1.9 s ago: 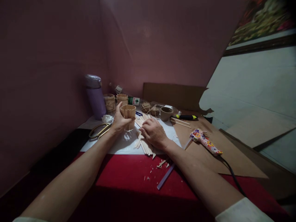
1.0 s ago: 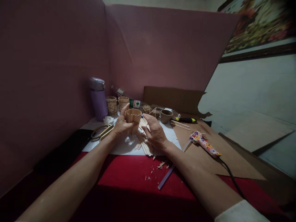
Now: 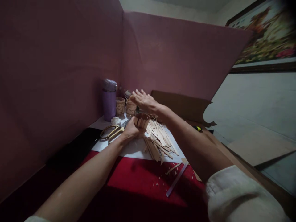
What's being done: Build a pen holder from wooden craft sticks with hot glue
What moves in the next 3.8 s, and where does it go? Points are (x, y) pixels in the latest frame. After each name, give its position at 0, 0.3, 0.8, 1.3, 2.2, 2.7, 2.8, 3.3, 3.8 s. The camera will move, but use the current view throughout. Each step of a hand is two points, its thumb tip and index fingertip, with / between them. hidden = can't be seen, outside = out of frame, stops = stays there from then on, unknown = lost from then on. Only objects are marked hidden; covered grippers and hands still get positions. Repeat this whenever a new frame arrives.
right hand: (127, 100)/(130, 96) (124, 108)/(128, 105) (122, 107)/(127, 103) (122, 106)/(128, 103) (121, 107)/(128, 103) (121, 105)/(129, 101) (122, 102)/(129, 98) (133, 94)/(134, 97) (148, 129)/(146, 122)

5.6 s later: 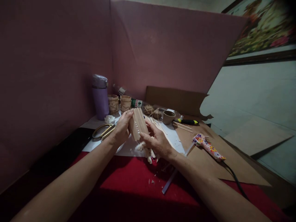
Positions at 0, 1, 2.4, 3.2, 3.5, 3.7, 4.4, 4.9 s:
craft-stick pen holder: (138, 124) (135, 121) (132, 120) (133, 118) (138, 120) (142, 123) (145, 117) (147, 123)
left hand: (135, 109)/(136, 111) (142, 126)/(135, 113) (139, 120)/(132, 111) (134, 112)/(134, 111) (135, 110)/(139, 113) (139, 111)/(143, 116) (135, 113)/(140, 114) (140, 122)/(143, 120)
right hand: (140, 134)/(141, 119) (149, 125)/(147, 122) (151, 123)/(147, 123) (150, 124)/(146, 123) (146, 128)/(145, 119) (148, 127)/(147, 118) (158, 118)/(153, 115) (145, 130)/(154, 110)

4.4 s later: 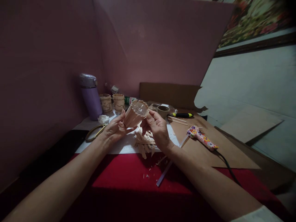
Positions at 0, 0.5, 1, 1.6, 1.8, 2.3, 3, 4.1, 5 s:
craft-stick pen holder: (136, 114) (139, 119) (141, 119) (148, 122) (146, 124) (141, 127) (126, 121) stops
left hand: (127, 111)/(132, 111) (133, 119)/(136, 117) (132, 117)/(135, 115) (139, 117)/(139, 125) (134, 111)/(136, 113) (138, 117)/(137, 112) (131, 117)/(124, 108) (129, 113)/(119, 103) (127, 112)/(118, 103)
right hand: (147, 114)/(144, 112) (135, 127)/(144, 106) (136, 127)/(144, 111) (147, 114)/(147, 111) (146, 114)/(143, 114) (148, 114)/(134, 118) (155, 109)/(146, 118) (137, 127)/(136, 136) (144, 119)/(139, 127)

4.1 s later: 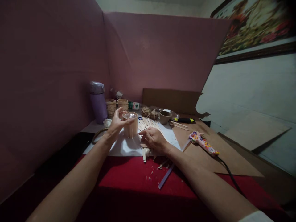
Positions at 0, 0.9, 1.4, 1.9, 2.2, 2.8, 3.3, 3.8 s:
craft-stick pen holder: (130, 125) (131, 124) (131, 122) (143, 124) (142, 123) (133, 122) (132, 122) (133, 124)
narrow wooden craft stick: hidden hidden hidden hidden (143, 122) (150, 123) (149, 125) (142, 122)
left hand: (134, 118)/(124, 108) (132, 116)/(123, 108) (134, 119)/(130, 114) unknown
right hand: (140, 131)/(140, 140) (148, 124)/(142, 131) (143, 128)/(142, 124) (152, 120)/(148, 122) (152, 117)/(148, 126) (155, 117)/(148, 125) (152, 121)/(146, 128) (143, 134)/(138, 122)

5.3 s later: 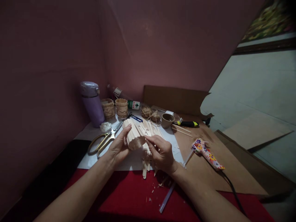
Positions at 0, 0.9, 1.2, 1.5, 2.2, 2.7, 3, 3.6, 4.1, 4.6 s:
craft-stick pen holder: (134, 134) (134, 134) (135, 134) (135, 135) (134, 136) (134, 137) (134, 136) (136, 141) (128, 133) (130, 134)
narrow wooden craft stick: (141, 133) (138, 136) (140, 139) (139, 139) (140, 138) (140, 138) (141, 139) (154, 133) (167, 123) (165, 125)
left hand: (133, 127)/(137, 125) (131, 131)/(141, 127) (130, 131)/(141, 127) (130, 132)/(141, 128) (129, 133)/(141, 128) (131, 135)/(144, 131) (131, 134)/(143, 130) (132, 137)/(144, 135) (124, 132)/(136, 124) (126, 134)/(138, 123)
right hand: (148, 142)/(143, 138) (148, 150)/(142, 147) (145, 155)/(144, 153) (144, 154)/(143, 150) (145, 155)/(142, 149) (145, 154)/(141, 147) (147, 155)/(142, 148) (165, 137)/(164, 137) (177, 118)/(177, 123) (175, 126)/(174, 125)

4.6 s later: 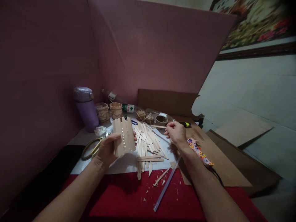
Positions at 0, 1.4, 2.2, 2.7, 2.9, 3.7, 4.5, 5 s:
craft-stick pen holder: (124, 136) (130, 146) (129, 143) (126, 137) (126, 137) (126, 138) (127, 140) (135, 149)
narrow wooden craft stick: (159, 126) (134, 145) (134, 140) (131, 135) (130, 135) (131, 139) (135, 139) (141, 149)
left hand: (120, 137)/(132, 126) (130, 144)/(138, 138) (129, 140)/(137, 136) (126, 134)/(134, 129) (127, 135)/(133, 133) (127, 135)/(135, 131) (129, 137)/(134, 132) (138, 148)/(140, 133)
right hand: (168, 128)/(167, 126) (136, 127)/(138, 131) (136, 126)/(135, 126) (131, 149)/(130, 147) (133, 154)/(129, 150) (135, 155)/(129, 153) (142, 148)/(137, 142) (144, 133)/(142, 136)

